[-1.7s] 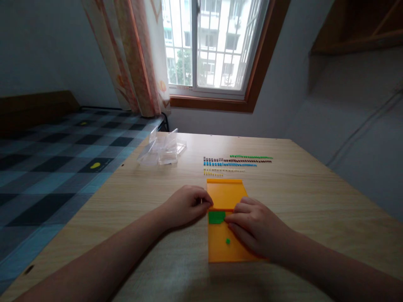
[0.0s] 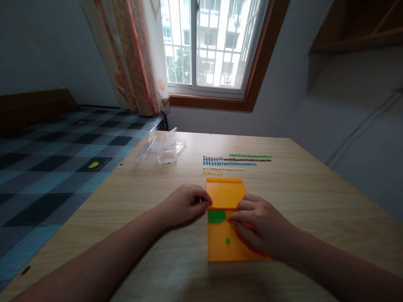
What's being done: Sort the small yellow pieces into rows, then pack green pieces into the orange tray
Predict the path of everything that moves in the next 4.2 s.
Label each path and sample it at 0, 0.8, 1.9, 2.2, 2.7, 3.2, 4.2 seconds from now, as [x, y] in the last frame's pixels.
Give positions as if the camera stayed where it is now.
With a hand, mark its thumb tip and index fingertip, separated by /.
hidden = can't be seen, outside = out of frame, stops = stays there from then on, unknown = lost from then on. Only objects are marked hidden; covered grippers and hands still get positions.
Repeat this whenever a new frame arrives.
small green piece: [228, 241] [228, 241] [227, 223] [227, 224] [224, 222] stops
right hand: [235, 223]/[230, 228] [233, 222]/[234, 232] [231, 224]/[230, 230] [232, 225]/[230, 230] [232, 225]/[226, 230] [231, 224]/[225, 229] [239, 206]/[232, 207]

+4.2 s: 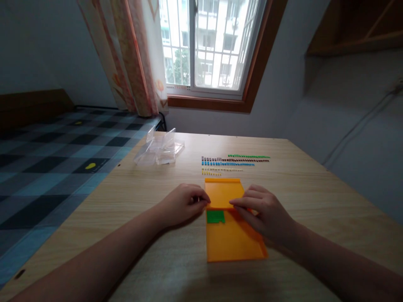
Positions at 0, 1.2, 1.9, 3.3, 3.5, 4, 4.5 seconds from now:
small green piece: hidden hidden hidden [259, 156] [259, 157] [266, 150] [285, 139]
left hand: [204, 204]/[209, 207] [200, 194]/[203, 199] stops
right hand: [237, 206]/[231, 207] [273, 152]/[272, 152] [262, 154]/[261, 153] [260, 156]/[259, 155] [260, 156]/[259, 155] [264, 150]/[265, 151] [285, 141]/[283, 142]

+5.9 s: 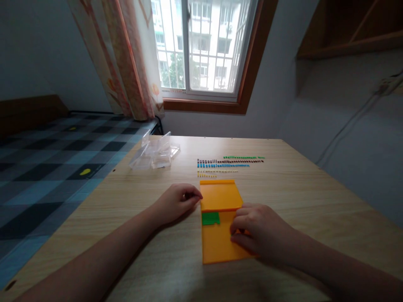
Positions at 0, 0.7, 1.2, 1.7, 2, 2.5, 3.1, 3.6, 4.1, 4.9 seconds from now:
small green piece: [232, 237] [227, 231] [222, 231] [216, 225] [215, 225] [216, 225] [214, 225] [214, 224] [215, 224] hidden
left hand: [196, 199]/[201, 202] [197, 200]/[202, 202] [197, 200]/[202, 202] [198, 200]/[203, 202] [197, 200]/[203, 203] [198, 200]/[203, 203] [199, 202]/[204, 204] [201, 205]/[205, 208] [200, 206]/[205, 209] [198, 208]/[206, 212]
right hand: [234, 238]/[235, 240] [229, 228]/[227, 236] [231, 234]/[223, 237] [226, 227]/[216, 227] [226, 229]/[217, 229] [226, 228]/[217, 228] [225, 231]/[214, 231] [222, 232]/[210, 231] [229, 220]/[222, 221] [222, 223]/[221, 220]

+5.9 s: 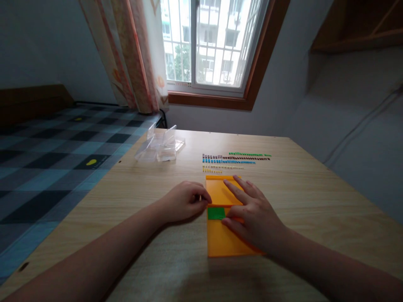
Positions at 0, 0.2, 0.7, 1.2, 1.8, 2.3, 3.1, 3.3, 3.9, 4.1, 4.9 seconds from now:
left hand: [203, 203]/[210, 207] [203, 203]/[210, 207] [202, 204]/[211, 207] [202, 204]/[210, 207] [203, 204]/[210, 208] [202, 205]/[208, 208] [200, 165]/[194, 178] [192, 152]/[193, 167] [191, 150]/[192, 166] [192, 151]/[193, 166] [196, 153]/[195, 169]
right hand: [226, 218]/[229, 220] [225, 218]/[228, 219] [227, 219]/[228, 220] [230, 219]/[227, 220] [229, 217]/[227, 219] [233, 212]/[229, 214] [242, 152]/[241, 153] [233, 150]/[231, 150] [229, 154]/[227, 154] stops

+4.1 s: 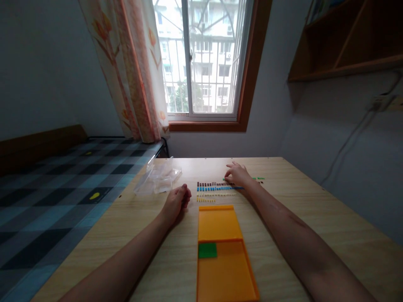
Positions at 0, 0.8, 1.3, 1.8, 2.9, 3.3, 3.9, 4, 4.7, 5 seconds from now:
small green piece: [224, 179] [225, 178] [228, 231] [224, 251] stops
small green piece: hidden hidden [228, 181] [228, 181] [228, 181] [228, 180] [228, 239] [230, 259] hidden hidden
left hand: [187, 184]/[189, 198] [190, 186]/[191, 200] [197, 192]/[194, 204] [201, 197]/[194, 210] [200, 196]/[190, 208] [201, 197]/[191, 208] [203, 201]/[192, 209] [203, 201]/[192, 209] [204, 203]/[193, 212] [204, 203]/[194, 212]
right hand: [225, 179]/[224, 179] [225, 177]/[224, 177] [230, 228]/[228, 232] [228, 250]/[231, 258] [230, 176]/[228, 175] [229, 178]/[228, 177] [236, 227]/[233, 230] [238, 249]/[233, 253] [237, 255]/[228, 257] [234, 258]/[222, 255]

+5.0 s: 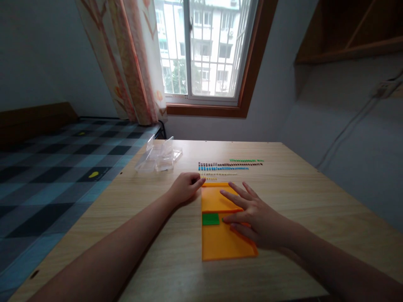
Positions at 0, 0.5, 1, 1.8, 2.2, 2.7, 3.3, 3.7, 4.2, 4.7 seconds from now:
small green piece: hidden hidden hidden hidden hidden hidden hidden hidden [226, 221] [218, 220]
left hand: [205, 180]/[194, 188] [205, 180]/[194, 189] [206, 187]/[195, 193] [206, 193]/[197, 196] stops

